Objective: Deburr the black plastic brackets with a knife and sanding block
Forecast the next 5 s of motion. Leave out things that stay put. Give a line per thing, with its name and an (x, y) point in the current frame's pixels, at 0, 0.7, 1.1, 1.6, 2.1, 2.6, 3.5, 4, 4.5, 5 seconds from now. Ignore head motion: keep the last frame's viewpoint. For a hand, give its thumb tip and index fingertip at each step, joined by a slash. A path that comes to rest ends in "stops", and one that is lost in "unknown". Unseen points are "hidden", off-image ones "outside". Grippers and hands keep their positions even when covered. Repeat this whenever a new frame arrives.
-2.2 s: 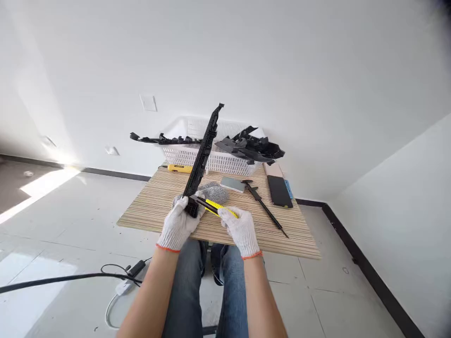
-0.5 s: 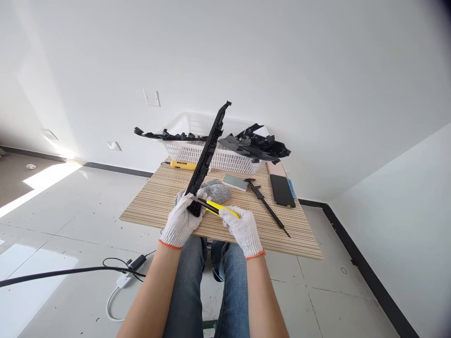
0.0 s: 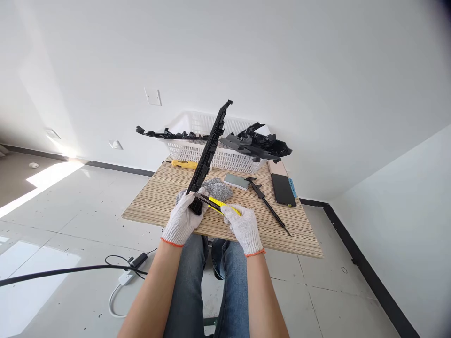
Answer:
long black plastic bracket: (208, 155) (206, 157) (206, 157) (207, 156) (207, 155) (204, 156) (201, 157) stops
left hand: (196, 193)/(192, 192) (197, 191)/(192, 194) (190, 187)/(190, 190) (191, 188)/(191, 190) (196, 196)/(188, 194) (197, 199)/(191, 192) (196, 199)/(192, 192) (194, 199)/(189, 195) stops
right hand: (221, 205)/(219, 211) (229, 202)/(226, 209) (222, 208)/(220, 212) (222, 206)/(220, 210) (221, 206)/(219, 212) (223, 206)/(220, 211) (221, 207)/(220, 216) (223, 206)/(226, 215) (226, 203)/(229, 214) (222, 208)/(220, 215)

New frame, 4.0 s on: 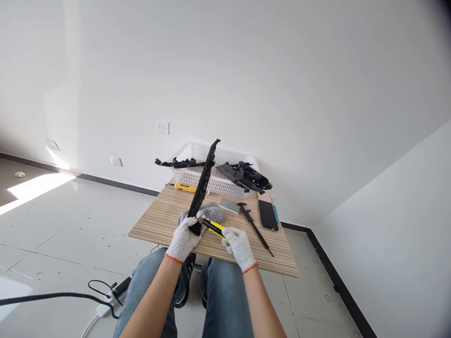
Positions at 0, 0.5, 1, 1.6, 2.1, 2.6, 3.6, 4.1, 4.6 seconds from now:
yellow and black utility knife: (219, 229) (220, 226) (219, 232) (223, 220) (225, 222) (225, 219) (218, 224) stops
left hand: (198, 220)/(194, 217) (201, 217)/(194, 216) (198, 217)/(191, 210) (197, 216)/(194, 212) (201, 214)/(200, 225) (203, 203)/(203, 211) (204, 214)/(204, 216) unknown
right hand: (221, 228)/(223, 236) (224, 225)/(225, 235) (220, 229)/(216, 236) (226, 218)/(225, 233) (222, 226)/(220, 227) (222, 223)/(221, 228) (218, 226)/(216, 221) stops

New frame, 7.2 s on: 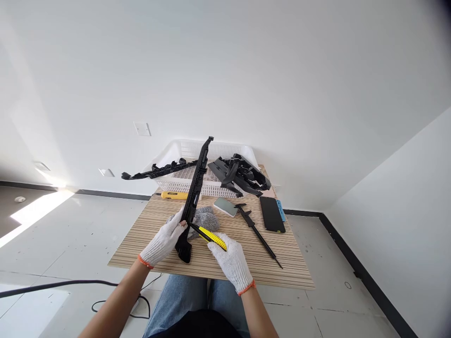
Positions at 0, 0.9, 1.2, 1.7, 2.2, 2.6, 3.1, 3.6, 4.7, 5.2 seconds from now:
yellow and black utility knife: (210, 237) (209, 237) (209, 237) (208, 237) (208, 238) (211, 236) (215, 237) (212, 237) (213, 233) (216, 228)
left hand: (185, 221)/(189, 206) (191, 191)/(189, 200) (193, 196)/(190, 207) (189, 209)/(189, 214) (185, 220)/(186, 219) (192, 230)/(194, 217) (188, 233)/(192, 215) (188, 240)/(190, 233) (190, 235)/(192, 234) (189, 233)/(192, 232)

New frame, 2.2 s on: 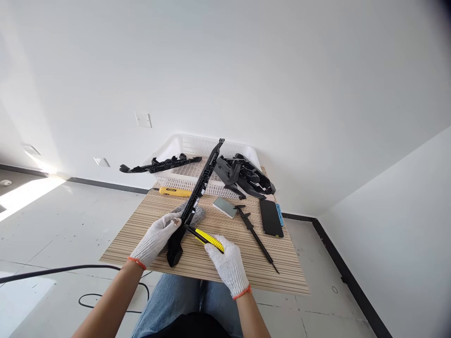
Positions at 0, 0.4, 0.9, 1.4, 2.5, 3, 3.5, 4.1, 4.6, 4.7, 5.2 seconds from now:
long black plastic bracket: (195, 198) (190, 193) (193, 196) (193, 198) (192, 199) (192, 200) (189, 203) (185, 193) (185, 191) (185, 193) (181, 214)
yellow and black utility knife: (206, 238) (209, 236) (214, 238) (211, 238) (212, 234) (215, 229) (215, 226) (210, 228) (208, 228) (210, 229) (207, 231)
left hand: (184, 219)/(184, 217) (190, 230)/(193, 216) (186, 232)/(190, 214) (186, 240)/(188, 232) (188, 234)/(189, 233) (188, 232)/(191, 231) (185, 229)/(189, 232) (186, 221)/(187, 225) (187, 215)/(189, 222) stops
right hand: (207, 243)/(204, 238) (208, 242)/(206, 240) (209, 245)/(206, 239) (209, 241)/(209, 230) (207, 242)/(206, 231) (209, 238)/(209, 231) (210, 235)/(211, 234) (206, 232)/(208, 227) (207, 232)/(206, 238) stops

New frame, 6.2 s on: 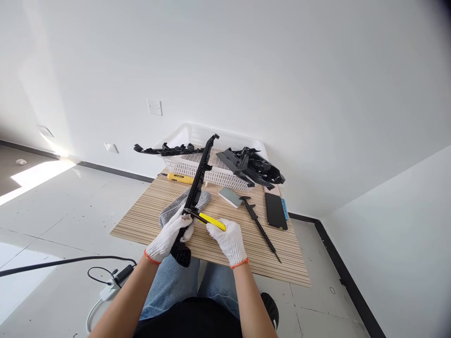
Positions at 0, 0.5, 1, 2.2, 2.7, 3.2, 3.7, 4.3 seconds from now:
long black plastic bracket: (194, 195) (194, 195) (193, 196) (192, 196) (197, 198) (199, 204) stops
yellow and black utility knife: (209, 221) (210, 222) (211, 222) (215, 223) (221, 220) (224, 222) (220, 227) (220, 228)
left hand: (193, 216)/(197, 217) (193, 218)/(192, 223) (192, 218)/(193, 223) (192, 217)/(195, 229) (196, 220)/(196, 237) (199, 224)/(194, 234) stops
right hand: (209, 220)/(212, 231) (209, 223)/(209, 224) (210, 229)/(212, 219) (216, 229)/(216, 216) (221, 227)/(218, 220) (221, 229)/(220, 221) stops

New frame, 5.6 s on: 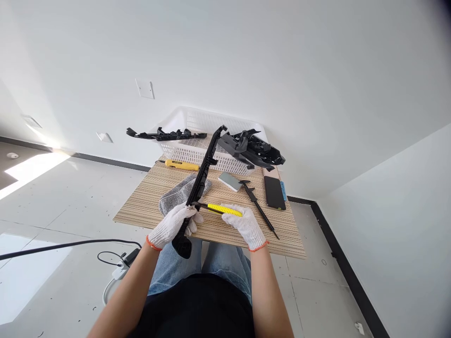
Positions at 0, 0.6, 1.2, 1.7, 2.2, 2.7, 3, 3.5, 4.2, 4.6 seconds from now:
long black plastic bracket: (197, 189) (198, 188) (198, 187) (199, 190) (195, 191) (194, 192) (192, 195) (189, 199) (189, 204) (190, 210)
yellow and black utility knife: (222, 209) (223, 209) (223, 211) (227, 206) (226, 206) (231, 203) (230, 204) (228, 206) (223, 210) (223, 210)
left hand: (198, 208)/(199, 222) (196, 206)/(197, 221) (198, 205)/(198, 223) (202, 200)/(200, 213) (199, 197)/(193, 204) (199, 204)/(192, 201) (196, 199)/(187, 204) (194, 199)/(193, 201) (194, 194)/(194, 202) (200, 202)/(198, 202)
right hand: (220, 214)/(219, 205) (219, 216)/(219, 206) (220, 216)/(220, 209) (225, 211)/(225, 211) (224, 211)/(224, 206) (230, 209)/(230, 209) (229, 210)/(229, 210) (227, 212)/(224, 208) (221, 216)/(221, 208) (221, 214)/(221, 208)

